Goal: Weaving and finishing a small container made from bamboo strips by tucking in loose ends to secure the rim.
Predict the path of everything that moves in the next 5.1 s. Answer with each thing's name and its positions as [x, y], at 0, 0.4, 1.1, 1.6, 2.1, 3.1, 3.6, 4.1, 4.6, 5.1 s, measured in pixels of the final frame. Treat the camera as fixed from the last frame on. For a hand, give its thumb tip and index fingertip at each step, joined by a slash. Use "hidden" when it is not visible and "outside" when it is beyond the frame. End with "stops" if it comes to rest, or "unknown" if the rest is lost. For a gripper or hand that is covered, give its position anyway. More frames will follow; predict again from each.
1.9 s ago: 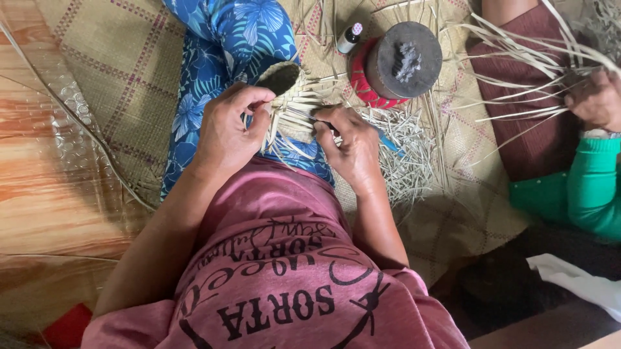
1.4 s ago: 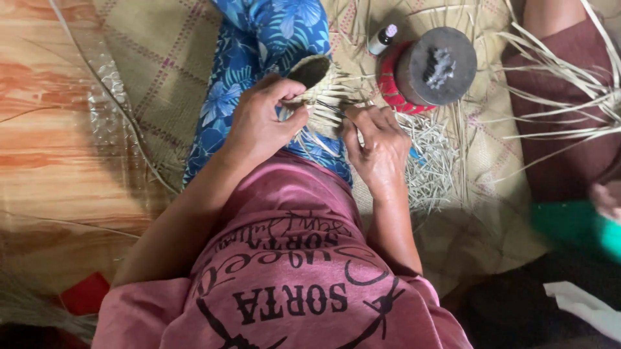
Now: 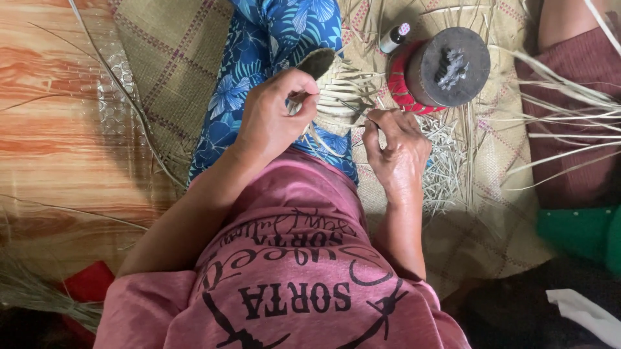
small woven bamboo container: [332, 91] [333, 93] [332, 91] [327, 96] [324, 108] [306, 111] [298, 111] [304, 104] [328, 88] [361, 72]
dark-handled metal weaving tool: [367, 115] [371, 119] [374, 134] [369, 115] [367, 114] [351, 135] [332, 126] [351, 151] [367, 102] [398, 103]
left hand: [314, 97]/[314, 93] [310, 96]/[315, 89] [313, 91]/[315, 97] [317, 96]/[316, 109] [322, 102]/[316, 109] [296, 114]/[303, 107] [297, 107]/[303, 107] [297, 95]/[293, 99] [318, 84]/[316, 92] [325, 57]/[329, 62]
right hand: [370, 120]/[367, 120] [377, 123]/[375, 123] [364, 137]/[366, 128] [348, 105]/[350, 105] [350, 102]/[346, 111] [329, 132]/[326, 126] [309, 127]/[312, 134] [327, 158]/[326, 163] [342, 96]/[344, 90] [450, 36]/[454, 24]

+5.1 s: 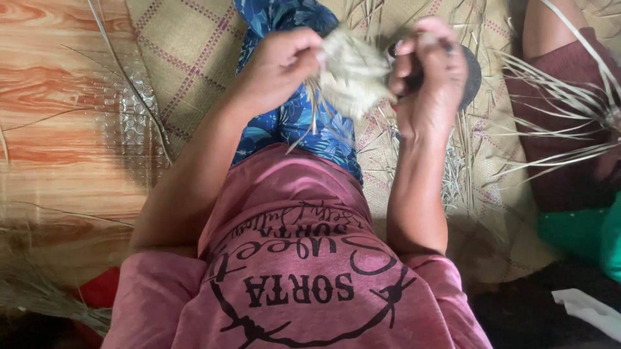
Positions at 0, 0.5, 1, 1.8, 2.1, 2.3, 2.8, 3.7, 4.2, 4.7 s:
small woven bamboo container: [351, 73] [328, 25] [330, 58] [394, 93] [378, 116] [377, 117] [345, 83] [311, 94] [311, 97] hidden
dark-handled metal weaving tool: [386, 99] [419, 96] hidden hidden hidden hidden hidden [349, 129] hidden hidden
left hand: [319, 61]/[323, 65] [280, 42]/[300, 29] [280, 43]/[297, 34] [403, 140]/[412, 115] [403, 145]/[403, 97] [401, 146]/[389, 90] [322, 94]/[321, 24] [292, 101]/[312, 88] [303, 100]/[311, 95] outside
right hand: [426, 37]/[427, 26] [396, 84]/[398, 65] [360, 96]/[381, 53] [406, 121]/[394, 104] [390, 131]/[383, 116] [382, 134]/[377, 118] [377, 128]/[371, 114] [322, 131]/[323, 133] [367, 111]/[347, 108] [409, 118]/[398, 118]

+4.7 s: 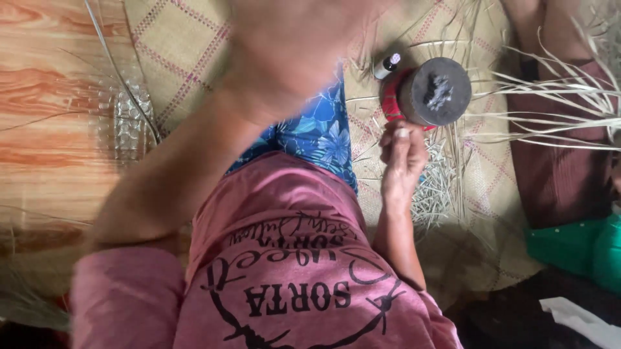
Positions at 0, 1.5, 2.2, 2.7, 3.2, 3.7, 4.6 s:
small woven bamboo container: hidden [311, 123] [314, 124] [313, 131] [310, 133] [309, 136] [310, 128]
dark-handled metal weaving tool: hidden [336, 134] [344, 126] [342, 128] [328, 138] [329, 140] [323, 133]
left hand: [344, 8]/outside [304, 100]/[303, 122] [303, 120]/[311, 126] [300, 122]/[304, 132] [293, 121]/[302, 132] [302, 126]/[307, 130] [301, 125]/[309, 123]
right hand: [402, 131]/[391, 130] [340, 138]/[338, 134] [342, 137]/[343, 138] [336, 144]/[333, 142] [330, 141]/[334, 138] [335, 142]/[336, 143] [326, 136]/[328, 132]

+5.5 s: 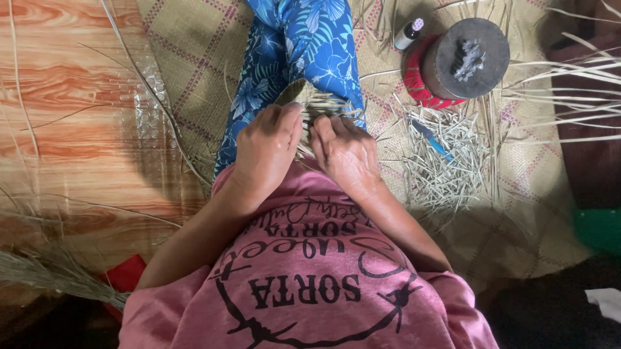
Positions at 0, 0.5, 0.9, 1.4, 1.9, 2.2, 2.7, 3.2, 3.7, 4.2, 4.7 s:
left hand: [297, 113]/[297, 107] [289, 108]/[287, 95] [280, 118]/[277, 118] [282, 127]/[283, 122] [282, 123]/[285, 118] [282, 126]/[284, 118] [285, 124]/[291, 116] [283, 124]/[287, 116] [294, 116]/[292, 115] [297, 113]/[288, 112] [290, 125]/[287, 124]
right hand: [313, 127]/[321, 128] [313, 128]/[321, 127] [315, 128]/[323, 129] [316, 131]/[324, 127] [316, 128]/[323, 122] [316, 128]/[323, 121] [323, 131]/[324, 126] [322, 131]/[322, 126] [325, 130]/[326, 126] stops

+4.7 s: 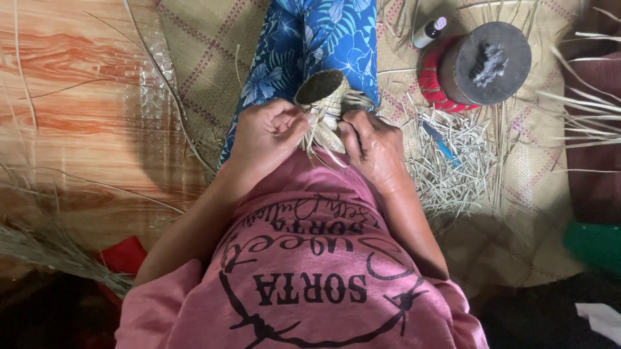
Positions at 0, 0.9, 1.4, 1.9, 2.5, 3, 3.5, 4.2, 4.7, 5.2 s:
small woven bamboo container: [325, 108] [325, 109] [329, 107] [331, 108] [333, 108] [333, 108] [337, 112] [341, 109] stops
dark-handled metal weaving tool: [337, 117] [336, 121] [340, 118] [341, 118] [340, 120] [344, 121] [352, 127] [359, 128] [379, 147] hidden
left hand: [308, 119]/[304, 118] [305, 110]/[305, 112] [311, 111]/[311, 109] [315, 108]/[313, 107] [317, 105]/[315, 97] [323, 108]/[326, 108] [321, 110]/[328, 109] [325, 116]/[329, 100] [324, 114]/[335, 102] [329, 122]/[327, 97]
right hand: [344, 124]/[346, 123] [341, 127]/[343, 125] [348, 125]/[350, 124] [350, 125]/[352, 127] [346, 123]/[349, 124] [353, 128]/[356, 134] [359, 134]/[363, 138] [367, 131]/[371, 136] [373, 134]/[377, 141] [381, 136]/[384, 137]

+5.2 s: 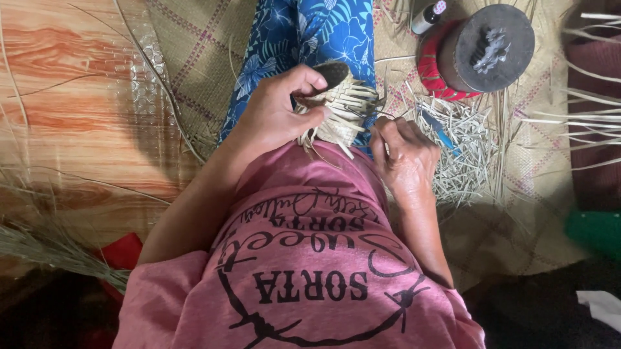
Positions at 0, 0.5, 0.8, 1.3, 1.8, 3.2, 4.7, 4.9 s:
small woven bamboo container: [339, 102] [339, 101] [340, 99] [335, 93] [332, 94] [338, 89] [344, 91] [344, 92]
dark-handled metal weaving tool: hidden hidden hidden [376, 113] [367, 107] [377, 112] [368, 101] [367, 101]
left hand: [325, 115]/[323, 89] [323, 107]/[324, 101] [330, 101]/[323, 106] [327, 92]/[325, 100] [327, 94]/[322, 93] [331, 86]/[336, 75] [330, 87]/[341, 92] [328, 88]/[341, 92]
right hand: [379, 129]/[382, 130] [381, 129]/[386, 136] [383, 135]/[386, 139] [350, 110]/[361, 101] [347, 99]/[349, 106] [354, 106]/[351, 117] [374, 103]/[374, 102] [374, 103]/[375, 104]

